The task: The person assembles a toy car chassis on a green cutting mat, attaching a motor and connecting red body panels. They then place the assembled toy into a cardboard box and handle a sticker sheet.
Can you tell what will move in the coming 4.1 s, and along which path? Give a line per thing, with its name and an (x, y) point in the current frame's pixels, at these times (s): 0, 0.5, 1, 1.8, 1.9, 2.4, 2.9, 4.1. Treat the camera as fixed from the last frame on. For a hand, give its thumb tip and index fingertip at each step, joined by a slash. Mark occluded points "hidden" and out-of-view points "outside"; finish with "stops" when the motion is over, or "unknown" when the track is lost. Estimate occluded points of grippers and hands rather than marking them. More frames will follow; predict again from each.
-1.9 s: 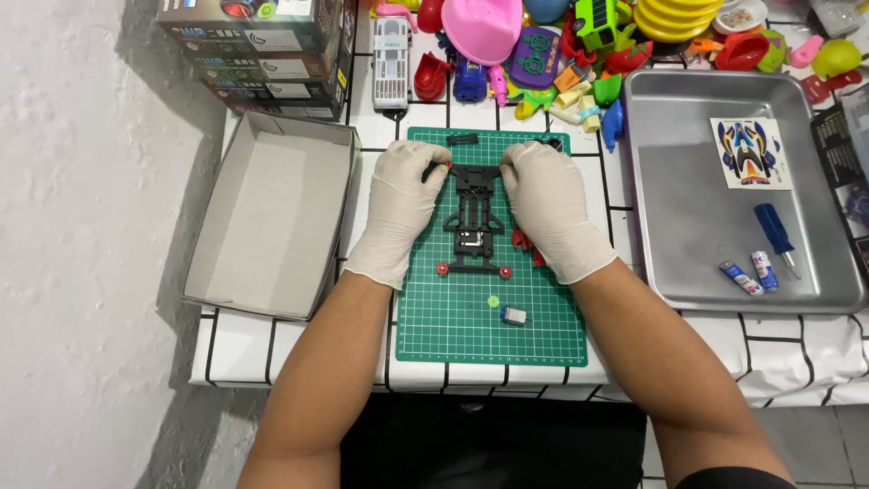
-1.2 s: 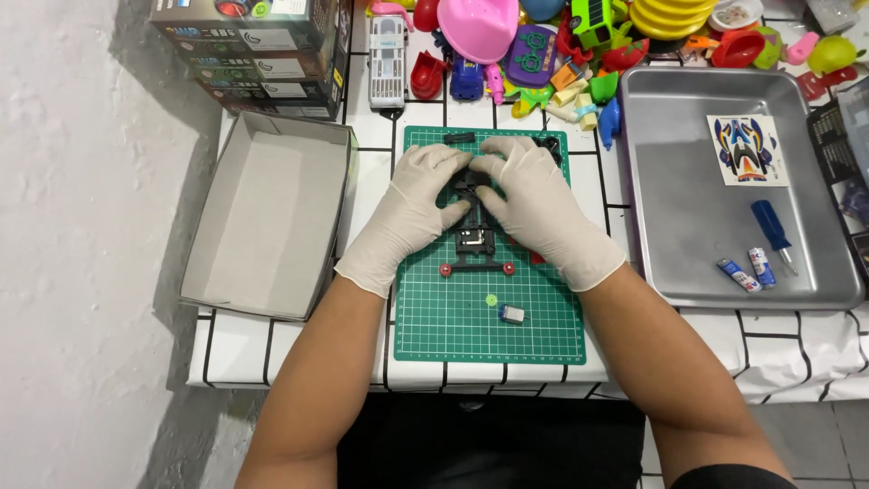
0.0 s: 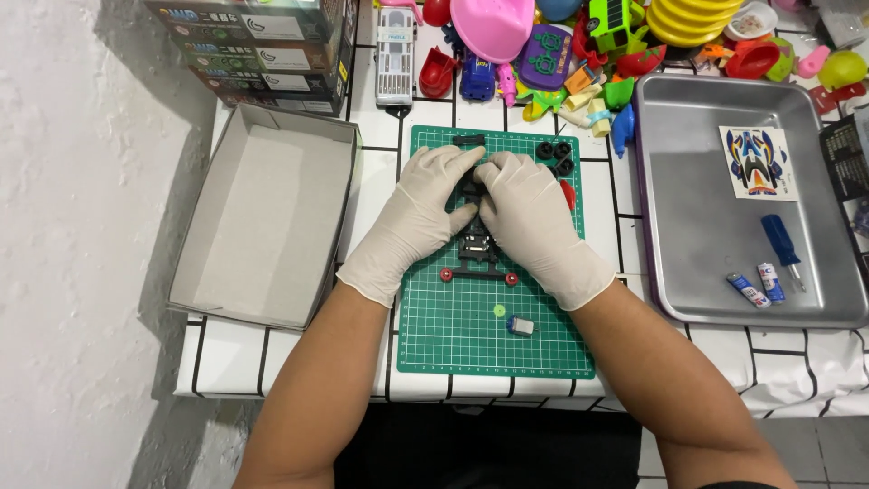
left hand: (476, 208)/(483, 146) (477, 209)/(484, 147) (478, 209)/(484, 147) (441, 150)/(433, 177) (434, 150)/(424, 183) (451, 158)/(426, 191) (432, 157)/(420, 204) (439, 121)/(449, 77)
right hand: (491, 199)/(482, 187) (492, 199)/(484, 185) (490, 193)/(484, 178) (622, 130)/(608, 168) (624, 130)/(614, 167) (612, 139)/(604, 172) (611, 144)/(603, 178) (607, 145)/(702, 90)

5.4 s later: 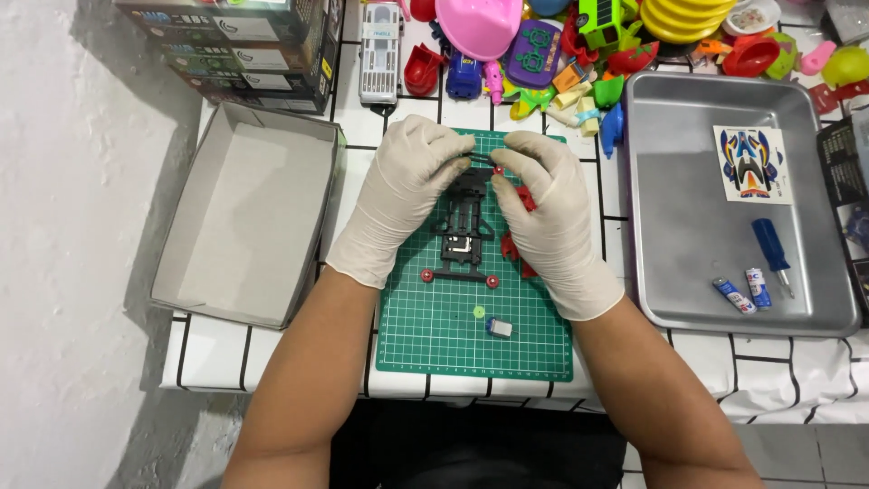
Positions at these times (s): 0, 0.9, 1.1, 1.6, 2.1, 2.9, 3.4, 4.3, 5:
small black plastic clip: (478, 158) (459, 203) (459, 205) (459, 205) (462, 205) (467, 205) (470, 207) (470, 208) hidden
left hand: (468, 154)/(473, 146) (457, 171)/(465, 149) (464, 180)/(473, 166) (462, 181)/(470, 175) (461, 182)/(469, 176) (462, 187)/(470, 183) (467, 212)/(476, 184) (466, 214)/(474, 183) (459, 216)/(476, 142)
right hand: (496, 169)/(494, 152) (476, 211)/(466, 203) (474, 214)/(463, 207) (475, 213)/(464, 208) (478, 214)/(466, 210) (491, 213)/(481, 213) (490, 213)/(482, 214) (492, 215)/(487, 221) (491, 214)/(492, 202)

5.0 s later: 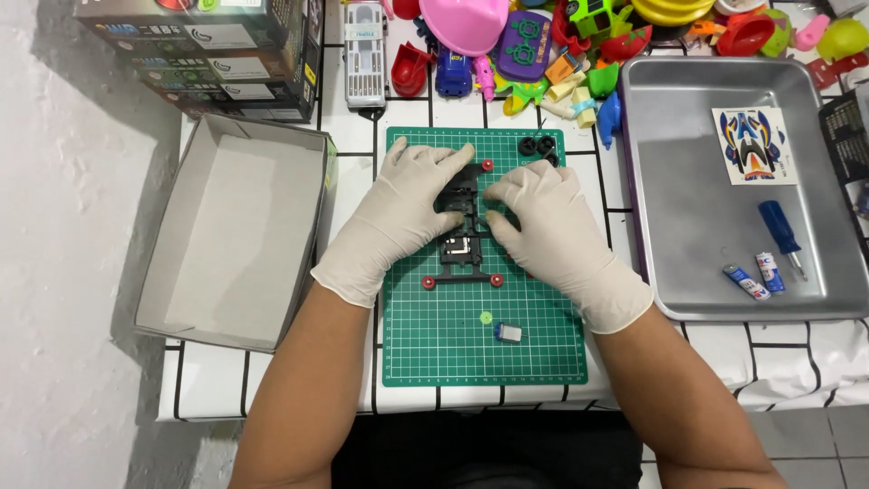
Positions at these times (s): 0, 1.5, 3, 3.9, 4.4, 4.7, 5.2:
black toy car chassis with red rollers: (460, 224) (482, 176) (491, 181) (495, 198) (494, 205) stops
left hand: (459, 220)/(473, 141) (485, 156)/(482, 156) (491, 183)/(497, 147) (503, 195)/(507, 156) (505, 199)/(507, 165) stops
right hand: (493, 215)/(493, 203) (487, 181)/(506, 156) (500, 172)/(504, 156) (508, 174)/(520, 128) (503, 176)/(519, 139) (509, 176)/(517, 137) (506, 175)/(510, 138)

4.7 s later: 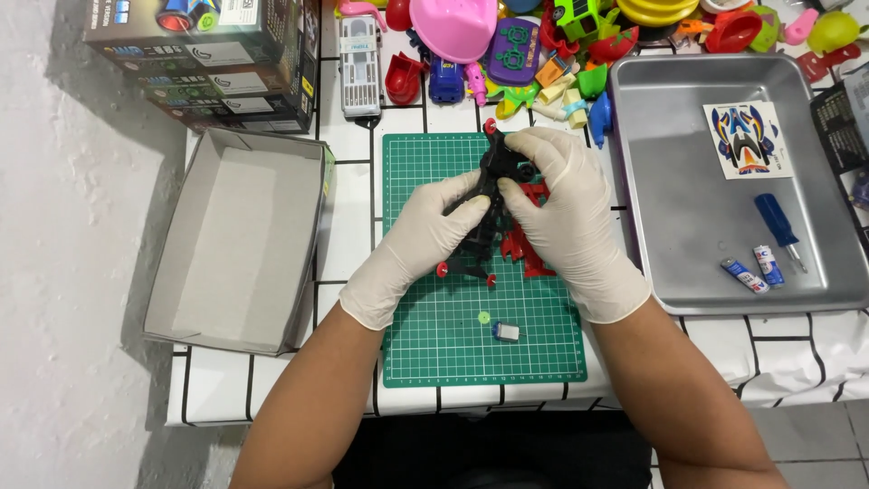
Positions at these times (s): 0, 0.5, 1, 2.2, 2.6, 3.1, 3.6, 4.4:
black toy car chassis with red rollers: (486, 206) (487, 208) (461, 187) (412, 159) (401, 155) (433, 169) (456, 187) (470, 199)
red toy car body shell: (523, 239) (523, 239) (523, 239) (496, 222) (517, 202) (553, 141) (481, 176) (484, 167)
left hand: (495, 199)/(500, 167) (493, 196)/(498, 173) (467, 169)/(476, 158) (401, 135)/(418, 124) (381, 140)/(396, 122) (414, 149)/(433, 135) (455, 153)/(467, 123) (464, 166)/(470, 134)
right hand: (501, 178)/(507, 139) (499, 176)/(501, 141) (546, 161)/(541, 157) (504, 245)/(512, 208) (522, 229)/(534, 191) (550, 170)/(575, 120) (484, 201)/(500, 157) (488, 193)/(502, 152)

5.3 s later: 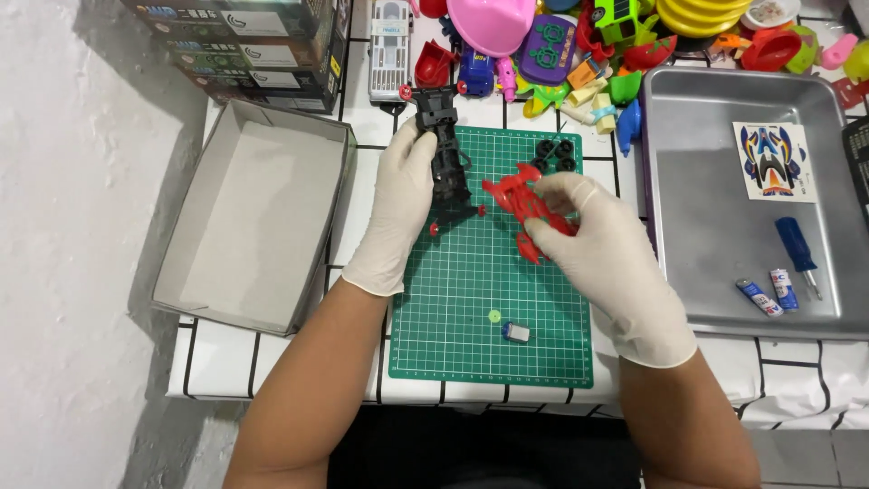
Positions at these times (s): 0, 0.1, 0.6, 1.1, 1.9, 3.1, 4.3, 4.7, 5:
black toy car chassis with red rollers: (447, 159) (444, 162) (468, 194) (474, 205) (476, 215) stops
red toy car body shell: (527, 208) (526, 237) (545, 253) (537, 279) stops
small silver and blue motor: (516, 331) (516, 331) (516, 331) (516, 331) (516, 331) (515, 335) (503, 198) (502, 200) (507, 193)
black toy wheel with axle: (539, 166) (539, 166) (539, 166) (539, 167) (505, 197) hidden hidden hidden hidden
left hand: (439, 135)/(445, 108) (438, 144)/(441, 119) (460, 172)/(446, 154) (464, 183)/(448, 164) (533, 206)/(522, 173) (429, 211)/(427, 226) (502, 212)/(502, 187) (494, 211)/(503, 187) (479, 218)/(495, 163)
right hand: (526, 230)/(535, 192) (531, 259)/(530, 227) (540, 268)/(554, 236) (553, 159)/(560, 142) (531, 174)/(530, 163) (523, 342)/(524, 323) (504, 205)/(510, 198) (499, 211)/(505, 189) (504, 204)/(507, 179)

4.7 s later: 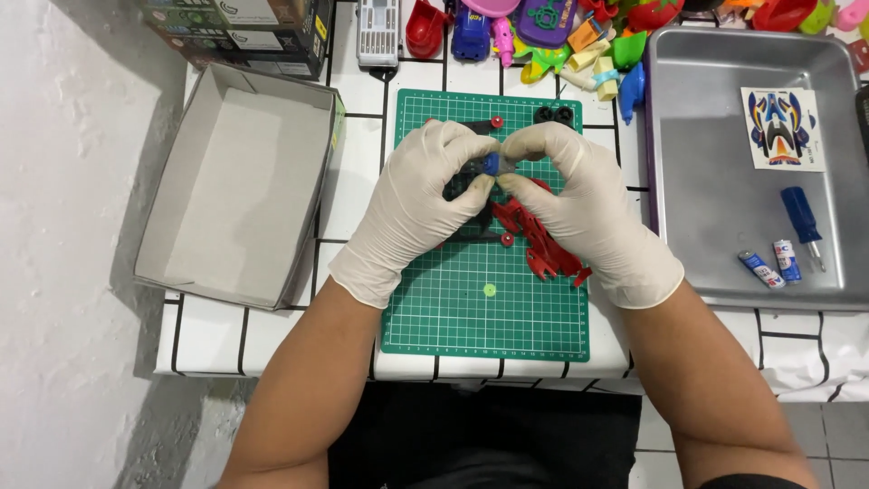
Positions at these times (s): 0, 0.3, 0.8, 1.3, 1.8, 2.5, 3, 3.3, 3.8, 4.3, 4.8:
small silver and blue motor: (498, 163) (504, 157) (471, 187) (465, 195) (465, 197) (468, 200) (467, 202) (463, 206) (462, 205) (470, 203) (469, 201)
left hand: (490, 175)/(500, 149) (474, 184)/(491, 123) (451, 221)/(462, 159) (453, 227)/(459, 175) (451, 225)/(453, 186) (459, 229)/(459, 189) (457, 229)/(457, 186) (450, 221)/(459, 184) (452, 222)/(461, 189) (439, 214)/(458, 172) (431, 173)/(422, 149)
right hand: (496, 176)/(502, 151) (501, 169)/(504, 141) (483, 200)/(465, 180) (471, 207)/(462, 191) (476, 205)/(468, 197) (479, 203)/(488, 204) (478, 205)/(479, 200) (473, 209)/(478, 206) (468, 205)/(471, 207) (476, 213)/(480, 193) (477, 220)/(473, 198)

